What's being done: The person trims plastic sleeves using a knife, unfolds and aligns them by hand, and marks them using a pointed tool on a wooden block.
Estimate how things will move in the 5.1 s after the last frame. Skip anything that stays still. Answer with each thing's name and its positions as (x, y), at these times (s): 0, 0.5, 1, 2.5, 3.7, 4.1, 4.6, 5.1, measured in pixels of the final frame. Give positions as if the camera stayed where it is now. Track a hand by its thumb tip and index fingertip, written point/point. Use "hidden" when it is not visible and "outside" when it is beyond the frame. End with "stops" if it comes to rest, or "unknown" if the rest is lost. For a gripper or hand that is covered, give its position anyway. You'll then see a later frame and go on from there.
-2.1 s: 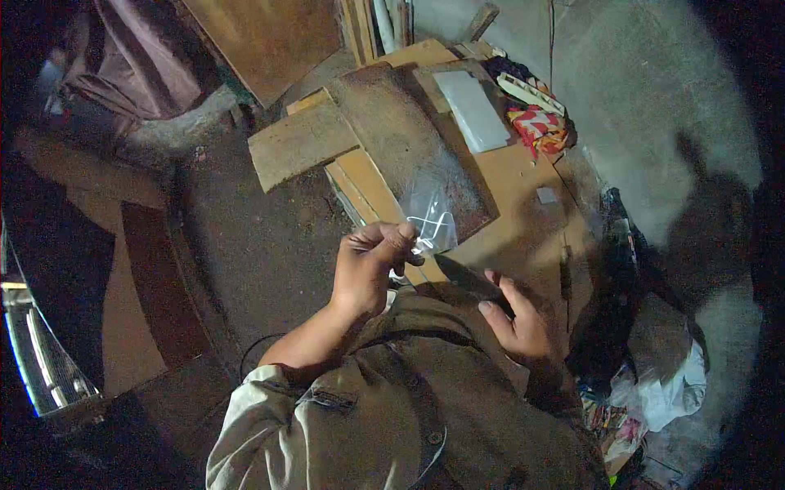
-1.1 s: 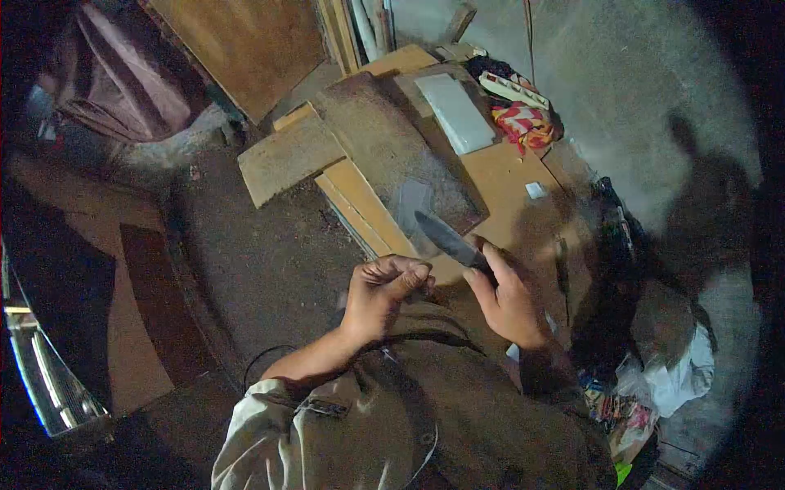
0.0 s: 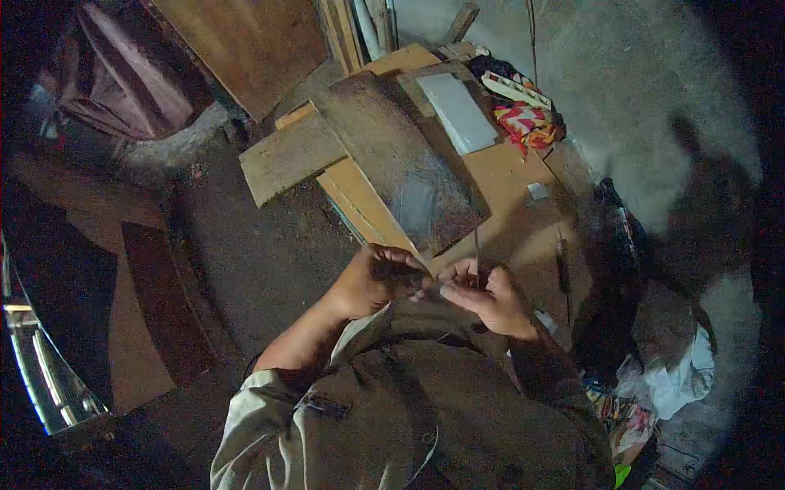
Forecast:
dark-bladed knife: (477, 263) (485, 257) (510, 288) (464, 283) (484, 212) (569, 267) (559, 236) hidden
clear plastic sleeve: (432, 282) (429, 272) (415, 279) (428, 319) hidden hidden hidden hidden
left hand: (421, 282)/(423, 279) (422, 260)/(429, 266) (401, 258)/(405, 272) (431, 316)/(435, 311) (409, 291)/(412, 274) (417, 313)/(433, 289) (427, 305)/(436, 287) (441, 290)/(444, 284)
right hand: (447, 294)/(447, 280) (448, 281)/(450, 271) (499, 304)/(503, 268) (472, 293)/(477, 255) (468, 219)/(475, 212) (552, 263)/(555, 264) (549, 243)/(555, 245) (582, 245)/(585, 251)

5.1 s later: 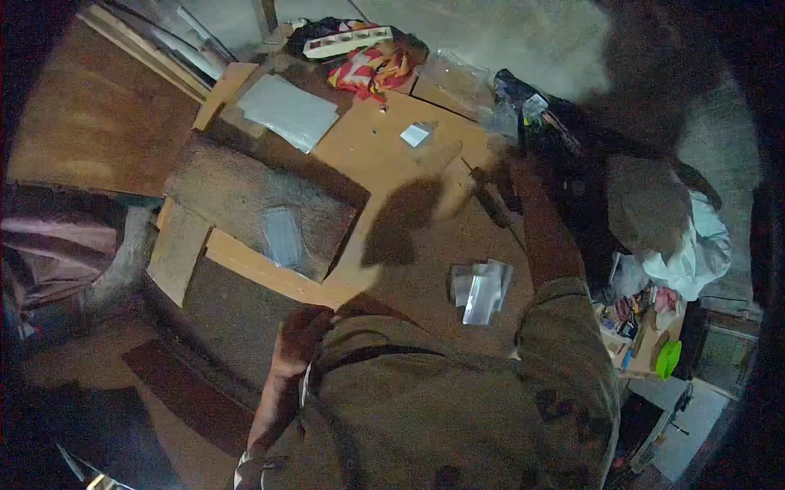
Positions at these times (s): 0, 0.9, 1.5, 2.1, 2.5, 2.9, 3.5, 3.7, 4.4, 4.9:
dark-bladed knife: hidden hidden (484, 211) (333, 306) (321, 307) (296, 316) (262, 340) (260, 347) (249, 341) (268, 337)
clear plastic sleeve: hidden hidden hidden (309, 324) (275, 335) (253, 344) (227, 360) (227, 367) (246, 379) (242, 360)
left hand: (326, 323)/(329, 313) (330, 328)/(333, 312) (325, 335)/(329, 318) (288, 330)/(292, 327) (254, 344)/(258, 338) (220, 349)/(232, 345) (203, 372)/(214, 364) (203, 377)/(211, 367) (250, 394)/(253, 389) (246, 379)/(250, 371)
right hand: (509, 157)/(517, 160) (502, 148)/(509, 150) (471, 193)/(472, 189) (326, 336)/(324, 315) (291, 338)/(296, 320) (271, 336)/(276, 322) (240, 349)/(245, 332) (240, 358)/(245, 341) (236, 363)/(235, 345) (247, 361)/(246, 344)

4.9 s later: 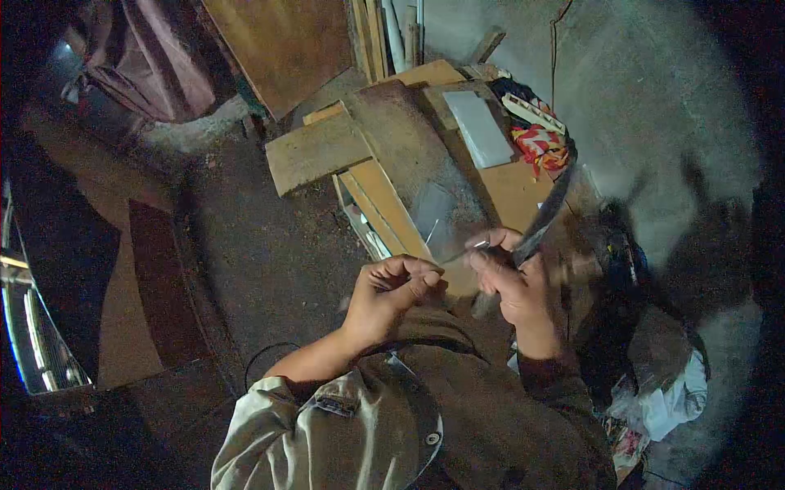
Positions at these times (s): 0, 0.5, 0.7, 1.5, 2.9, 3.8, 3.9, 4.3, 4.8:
dark-bladed knife: (527, 245) (511, 246) (507, 266) (446, 253) (352, 205) (287, 198) (277, 209) (270, 235) (265, 227)
clear plastic sleeve: (451, 257) (443, 267) (419, 255) (381, 258) (289, 221) (236, 228) (221, 220) (199, 207) (241, 243)
left hand: (432, 277)/(436, 274) (422, 263)/(427, 273) (398, 248)/(405, 256) (370, 243)/(376, 246) (266, 210)/(275, 209) (220, 215)/(228, 218) (212, 209)/(219, 211) (192, 198)/(198, 203) (228, 249)/(237, 247)
right hand: (475, 257)/(472, 246) (475, 266)/(474, 249) (504, 278)/(501, 243) (450, 272)/(460, 234) (305, 215)/(313, 220) (260, 223)/(275, 208) (258, 230)/(272, 202) (264, 252)/(279, 218) (257, 243)/(277, 210)

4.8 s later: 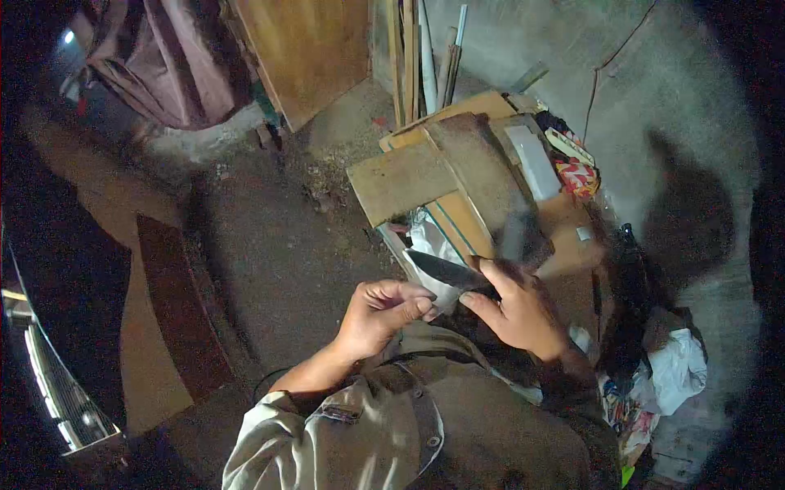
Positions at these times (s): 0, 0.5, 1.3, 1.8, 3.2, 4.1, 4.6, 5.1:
dark-bladed knife: (471, 281) (503, 289) (552, 284) (539, 237) (568, 263) (571, 275) stops
clear plastic sleeve: (438, 296) (492, 310) (537, 297) (520, 237) hidden hidden hidden hidden
left hand: (423, 304)/(428, 300) (482, 322)/(481, 325) (526, 300)/(527, 298) (508, 295)/(503, 289) (507, 276)/(498, 245) (510, 263)/(498, 244) (507, 254)/(486, 237) (510, 250)/(492, 237)
right hand: (469, 297)/(477, 264) (514, 305)/(517, 267) (545, 285)/(542, 282) (532, 237)/(531, 237) (561, 261)/(572, 246) (526, 264)/(532, 233) (512, 256)/(518, 237) (512, 260)/(523, 235)

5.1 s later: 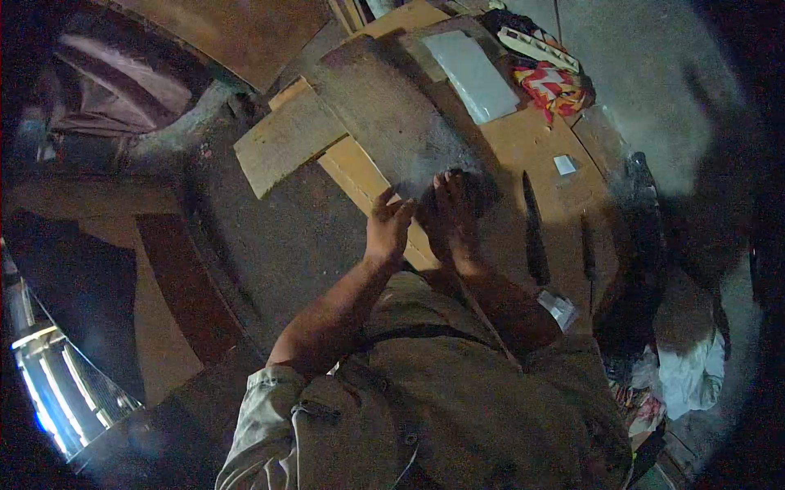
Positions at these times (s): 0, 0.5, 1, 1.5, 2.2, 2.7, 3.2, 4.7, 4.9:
stack of clear plastic sleeves: (423, 179) (423, 179) (425, 184) (438, 210) (440, 224) (444, 222) (443, 220) (451, 227) (450, 227)
left hand: (410, 204)/(394, 187) (421, 206)/(414, 198) (421, 212)/(424, 204) (429, 233)/(431, 232) (432, 230)/(429, 223) (427, 216)/(427, 217) (426, 224)/(425, 216) (430, 227)/(427, 221) (429, 228)/(429, 223)
right hand: (428, 213)/(438, 180) (433, 210)/(442, 180) (455, 205)/(464, 185) (451, 213)/(448, 208) (458, 220)/(459, 203) (454, 215)/(461, 201) (448, 215)/(463, 204) (474, 225)/(478, 215) (470, 226)/(476, 210)

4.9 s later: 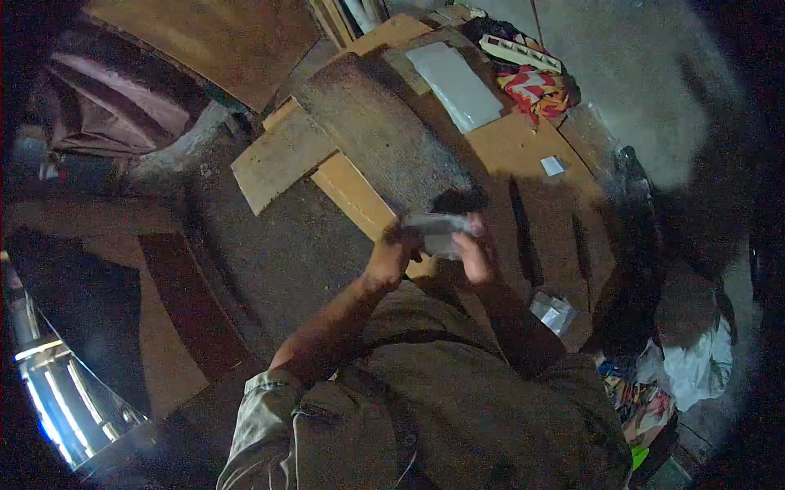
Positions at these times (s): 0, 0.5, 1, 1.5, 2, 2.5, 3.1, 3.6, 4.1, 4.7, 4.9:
stack of clear plastic sleeves: (438, 234) (433, 248) (428, 232) (427, 228) (437, 195) (434, 188) (422, 250) (409, 236) (411, 246) (401, 233) (401, 235)
left hand: (417, 236)/(417, 231) (416, 245)/(415, 232) (418, 244)/(418, 237) (416, 242)/(417, 230) (402, 256)/(407, 245) (392, 255)/(395, 246) (400, 244)/(390, 219) (385, 241)/(385, 231) (388, 256)/(387, 232) (386, 237)/(383, 213) (385, 241)/(375, 214)
right hand: (458, 232)/(464, 216) (445, 241)/(450, 222) (440, 234)/(443, 216) (433, 240)/(438, 220) (450, 199)/(452, 180) (447, 194)/(446, 175) (433, 247)/(427, 230) (433, 230)/(437, 217) (422, 245)/(424, 221) (410, 235)/(417, 209) (412, 239)/(419, 213)

